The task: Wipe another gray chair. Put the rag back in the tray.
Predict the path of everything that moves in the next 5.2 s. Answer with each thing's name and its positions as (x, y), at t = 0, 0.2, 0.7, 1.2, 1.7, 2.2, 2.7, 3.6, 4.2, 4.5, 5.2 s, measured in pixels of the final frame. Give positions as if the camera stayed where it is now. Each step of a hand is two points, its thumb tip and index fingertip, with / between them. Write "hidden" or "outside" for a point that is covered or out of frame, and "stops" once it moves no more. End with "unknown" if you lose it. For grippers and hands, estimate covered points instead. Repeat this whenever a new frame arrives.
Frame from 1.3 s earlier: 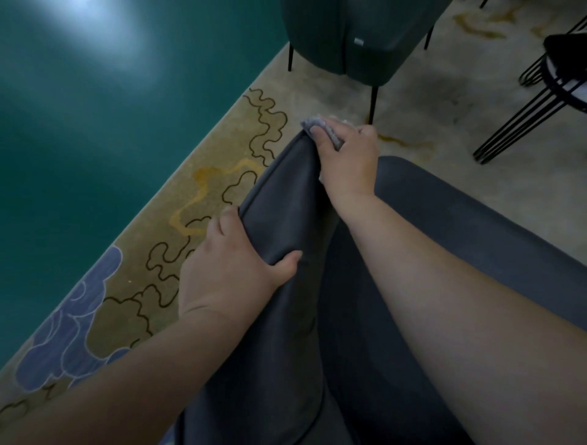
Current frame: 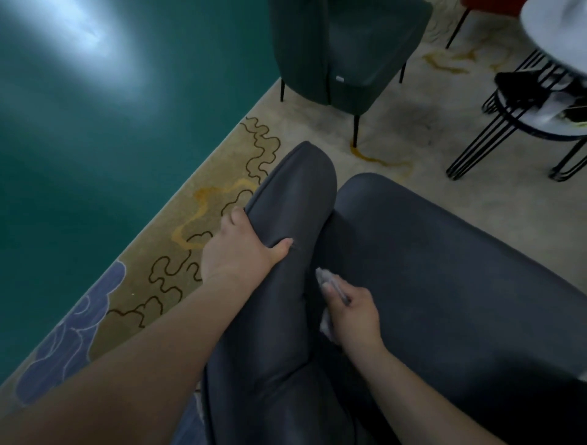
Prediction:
gray cleaning rag: (330, 295) (379, 303) (386, 360) (138, 366) (154, 253) (199, 107) (247, 23) outside outside outside outside
left hand: (291, 237)/(240, 210) (288, 247)/(235, 205) (265, 409)/(245, 320) outside outside (67, 120)/(80, 75) (151, 15)/outside outside outside outside outside
right hand: (323, 287)/(320, 280) (371, 294)/(371, 281) (361, 357)/(374, 315) (110, 344)/(157, 313) (133, 242)/(169, 216) (184, 96)/(207, 81) (239, 12)/(260, 6) outside outside outside outside

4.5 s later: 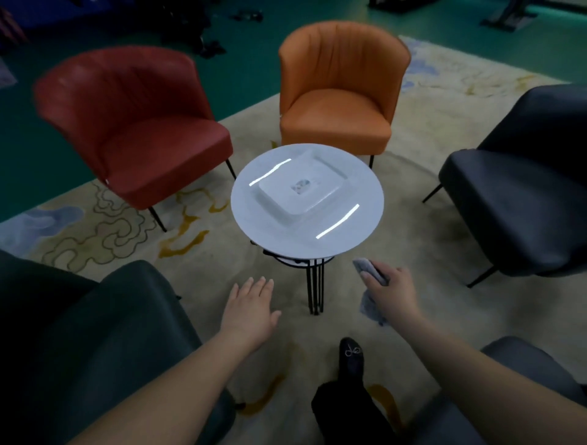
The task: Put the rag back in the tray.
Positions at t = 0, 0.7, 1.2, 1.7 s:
gray cleaning rag: (371, 286) (342, 172) (324, 171) (306, 182)
left hand: (281, 303)/(270, 271) (292, 196)/(276, 184) (299, 200)/(283, 189) (303, 202)/(282, 188)
right hand: (363, 273)/(359, 264) (334, 165)/(331, 163) (319, 169)/(316, 165) (302, 183)/(298, 172)

